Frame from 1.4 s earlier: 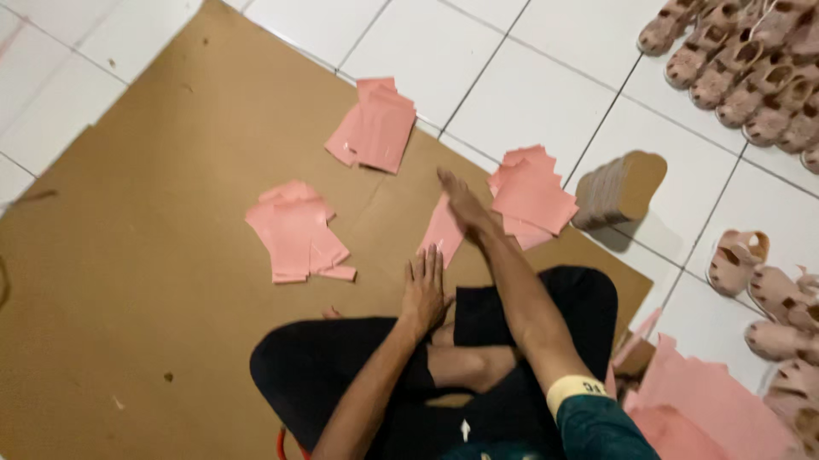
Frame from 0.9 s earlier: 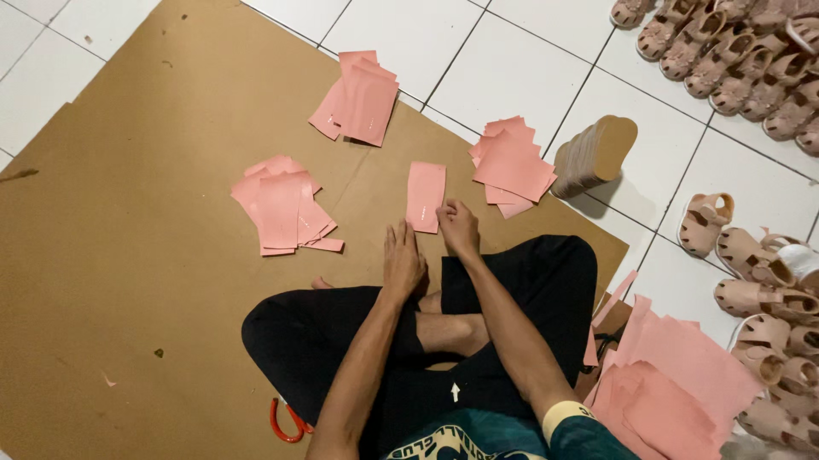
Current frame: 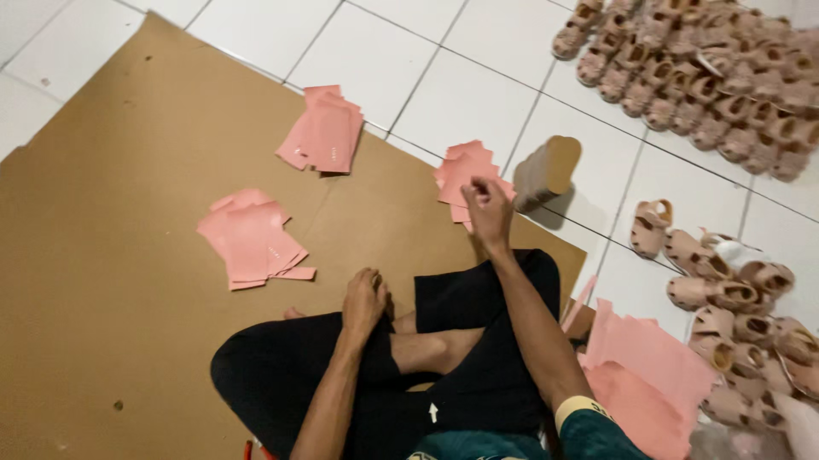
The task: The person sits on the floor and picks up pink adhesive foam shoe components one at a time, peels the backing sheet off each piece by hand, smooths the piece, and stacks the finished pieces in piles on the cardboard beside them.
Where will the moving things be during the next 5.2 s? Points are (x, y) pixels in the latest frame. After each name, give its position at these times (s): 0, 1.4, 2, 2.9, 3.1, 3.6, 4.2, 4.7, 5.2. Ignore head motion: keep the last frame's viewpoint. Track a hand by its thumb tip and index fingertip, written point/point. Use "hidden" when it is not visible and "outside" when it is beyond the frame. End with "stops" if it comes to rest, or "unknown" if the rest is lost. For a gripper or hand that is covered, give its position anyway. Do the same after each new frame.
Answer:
pink foam sheet: hidden (459, 182) (392, 227) stops
brown insole board: hidden (490, 196) (440, 211) (396, 224) stops
left hand: (382, 284)/(374, 269) (456, 189)/(444, 187) (372, 245)/(367, 241) (368, 265)/(368, 241) (370, 266)/(369, 242) (369, 265)/(369, 241) (369, 265)/(368, 241) (373, 270)/(376, 244) (382, 265)/(379, 241)
right hand: (465, 188)/(474, 181) (486, 196)/(483, 192) (451, 208)/(448, 206) (408, 218)/(414, 206) (408, 218)/(415, 206) (407, 219)/(413, 209) (406, 219)/(415, 208) (412, 217)/(419, 204) (414, 214)/(427, 203)

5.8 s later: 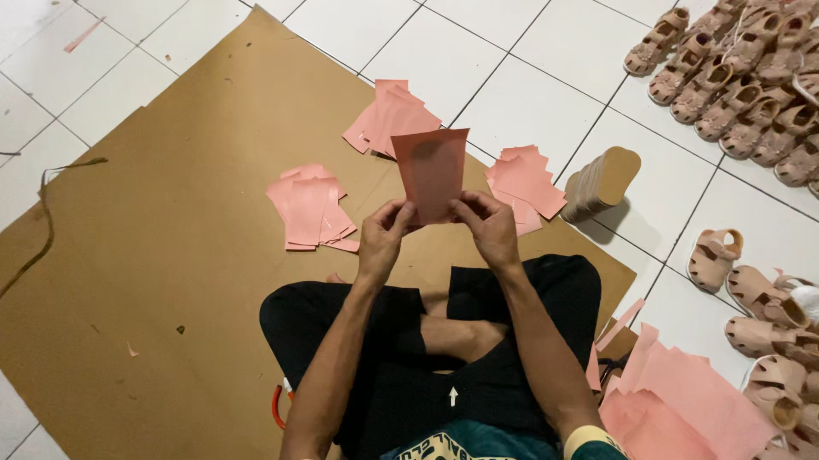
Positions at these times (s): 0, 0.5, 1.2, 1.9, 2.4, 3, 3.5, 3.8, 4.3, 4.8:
pink foam sheet: (431, 175) (432, 107) (451, 94) (453, 125) (454, 121) (471, 94) (460, 147) (449, 203) (450, 206) (444, 210)
brown insole board: (433, 178) (435, 114) (452, 103) (454, 118) (456, 129) (470, 111) hidden hidden hidden hidden
left hand: (410, 206)/(420, 205) (397, 158)/(417, 155) (422, 179)/(425, 168) (409, 188)/(414, 182) (419, 194)/(423, 180) (440, 193)/(442, 173) (426, 204)/(433, 205) (429, 279)/(413, 246) (447, 274)/(441, 241) (456, 270)/(437, 237)
right hand: (453, 203)/(451, 199) (468, 155)/(460, 147) (478, 142)/(476, 127) (504, 112)/(508, 104) (510, 90)/(514, 88) (523, 48)/(535, 50) (494, 127)/(510, 117) (470, 220)/(486, 208) (415, 239)/(433, 207) (500, 160)/(487, 157)

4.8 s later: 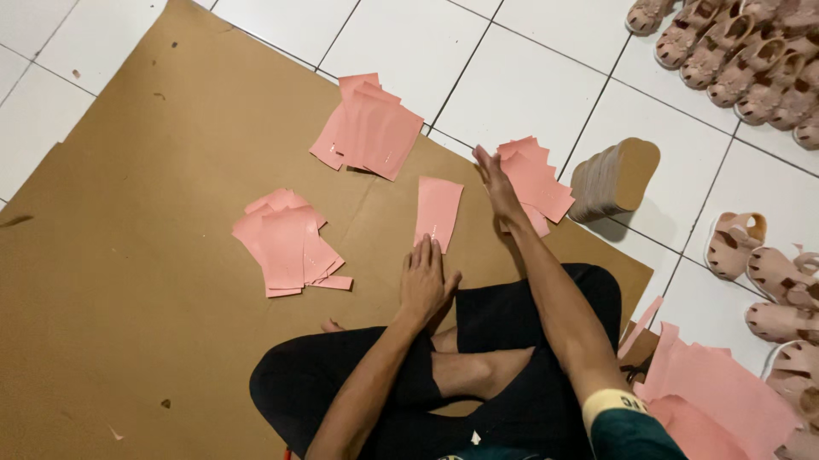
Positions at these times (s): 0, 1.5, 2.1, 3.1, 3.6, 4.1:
left hand: (456, 275)/(432, 242) (428, 280)/(422, 245) (440, 283)/(418, 244) (453, 271)/(425, 239) (424, 232)/(405, 207) (435, 278)/(419, 250)
right hand: (496, 156)/(478, 148) (395, 282)/(400, 233) (415, 168)/(431, 147) (464, 123)/(449, 119) (447, 239)/(460, 208) (387, 229)/(402, 187)

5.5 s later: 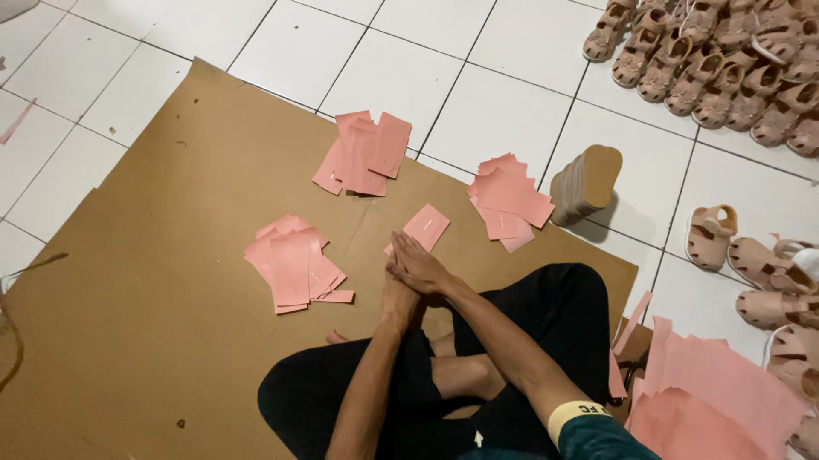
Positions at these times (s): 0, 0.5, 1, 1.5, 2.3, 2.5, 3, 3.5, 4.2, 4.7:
pink foam sheet: (422, 231) (417, 242) (419, 245) (422, 230) (495, 183) (428, 139) (398, 162) stops
brown insole board: hidden hidden hidden (425, 232) (496, 189) hidden hidden hidden hidden hidden
brown insole board: hidden hidden hidden hidden hidden hidden (598, 171) (601, 169) (552, 207) (503, 201)
left hand: (421, 287)/(418, 255) (429, 286)/(410, 257) (418, 274)/(402, 267) (410, 264)/(409, 257) (395, 283)/(399, 274) (386, 292)/(389, 284) (438, 286)/(434, 279) (521, 230)/(516, 209) (494, 215)/(487, 199) (482, 199)/(474, 190)
right hand: (387, 266)/(393, 233) (417, 199)/(423, 183) (438, 229)/(446, 233) (455, 259)/(447, 252) (493, 223)/(495, 211) (434, 163)/(449, 154) (590, 188)/(605, 181) (575, 188)/(604, 174) (532, 216)/(522, 216) (504, 209)/(501, 197)

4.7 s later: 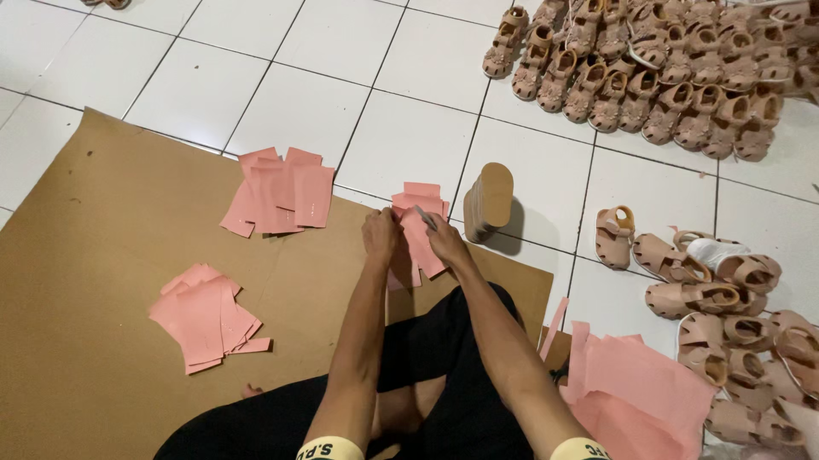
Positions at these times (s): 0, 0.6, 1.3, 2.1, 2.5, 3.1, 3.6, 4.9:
pink foam sheet: (407, 236) (366, 251) (347, 264) (355, 265) (360, 276) (346, 269) stops
brown insole board: (426, 220) (437, 218) (416, 246) (363, 292) (393, 253) (390, 257) (362, 261) (346, 270)
left hand: (405, 221)/(396, 212) (336, 247)/(339, 249) (344, 275)/(338, 248) (328, 287)/(298, 272) (339, 288)/(331, 279) (314, 289)/(304, 273) (336, 311)/(333, 287) (334, 312)/(330, 287)
right hand: (428, 228)/(426, 216) (427, 209)/(432, 204) (412, 253)/(415, 239) (379, 294)/(354, 272) (375, 259)/(385, 247) (380, 258)/(387, 248) (369, 245)/(382, 250) (353, 257)/(361, 246)

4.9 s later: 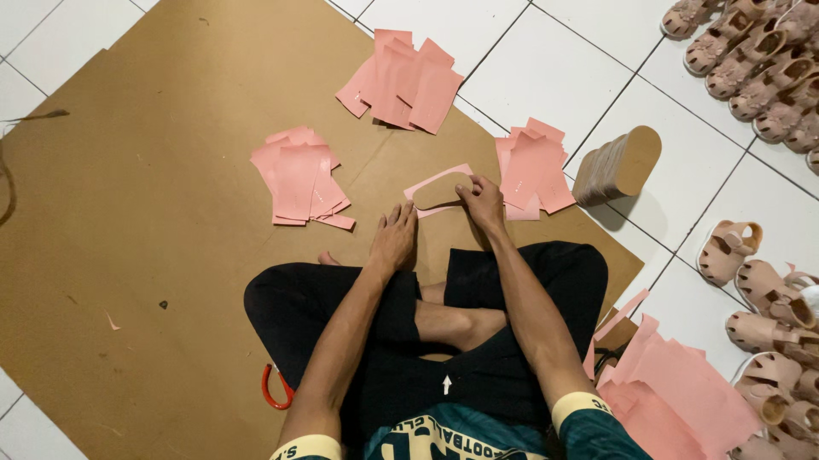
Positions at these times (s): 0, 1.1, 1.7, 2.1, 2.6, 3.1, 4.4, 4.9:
pink foam sheet: (436, 190) (435, 189) (435, 190) (435, 189) (437, 190) (426, 163) (441, 176) (440, 186)
left hand: (411, 228)/(414, 203) (407, 227)/(413, 203) (408, 228)/(412, 204) (410, 235)/(415, 205) (415, 226)/(415, 203) (418, 195)/(421, 191) (434, 181)/(430, 163) (428, 188)/(424, 155)
right hand: (454, 181)/(462, 173) (453, 183)/(460, 177) (453, 182)/(461, 175) (453, 183)/(465, 171) (454, 189)/(482, 176) (469, 180)/(470, 170) (472, 144)/(472, 121) (479, 144)/(471, 130)

